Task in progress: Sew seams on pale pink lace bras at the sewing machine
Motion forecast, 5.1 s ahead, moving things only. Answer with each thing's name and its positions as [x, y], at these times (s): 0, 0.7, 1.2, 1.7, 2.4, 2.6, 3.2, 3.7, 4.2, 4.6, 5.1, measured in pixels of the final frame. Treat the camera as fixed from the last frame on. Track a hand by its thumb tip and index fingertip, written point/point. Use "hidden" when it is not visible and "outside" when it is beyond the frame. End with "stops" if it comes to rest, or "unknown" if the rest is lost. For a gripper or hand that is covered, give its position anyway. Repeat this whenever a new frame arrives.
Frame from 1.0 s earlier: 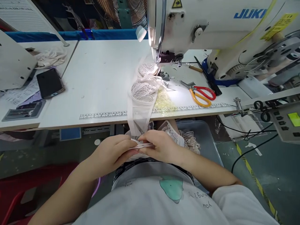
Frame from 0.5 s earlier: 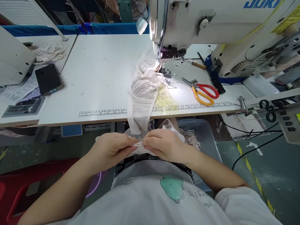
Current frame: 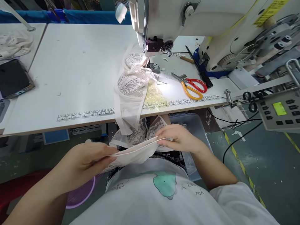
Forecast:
pale pink lace bra: [129, 156] [130, 153] [99, 123] [106, 112] [107, 110] [103, 119] [131, 150] [142, 149] [150, 148] [151, 147] [143, 150]
left hand: [111, 155]/[119, 156] [106, 155]/[113, 154] [104, 103]/[102, 109] [110, 94]/[113, 99] [105, 90]/[104, 101] [104, 104]/[105, 113] [133, 139]/[133, 138] [152, 138]/[153, 134] [159, 137]/[160, 142] [159, 135]/[158, 142] [151, 133]/[148, 141]
right hand: [158, 143]/[158, 147] [159, 137]/[163, 130] [149, 110]/[146, 110] [145, 97]/[144, 95] [146, 98]/[148, 97] [148, 105]/[152, 105] [158, 135]/[160, 135] [161, 136]/[163, 137] [164, 138]/[165, 138] [177, 122]/[175, 123] [196, 88]/[194, 86]

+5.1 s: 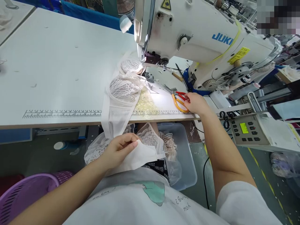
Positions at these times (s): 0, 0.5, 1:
red and orange handled scissors: [179, 99] [186, 128] [156, 155]
right hand: [185, 103]/[183, 100] [175, 137]/[175, 128] [147, 174]/[155, 154]

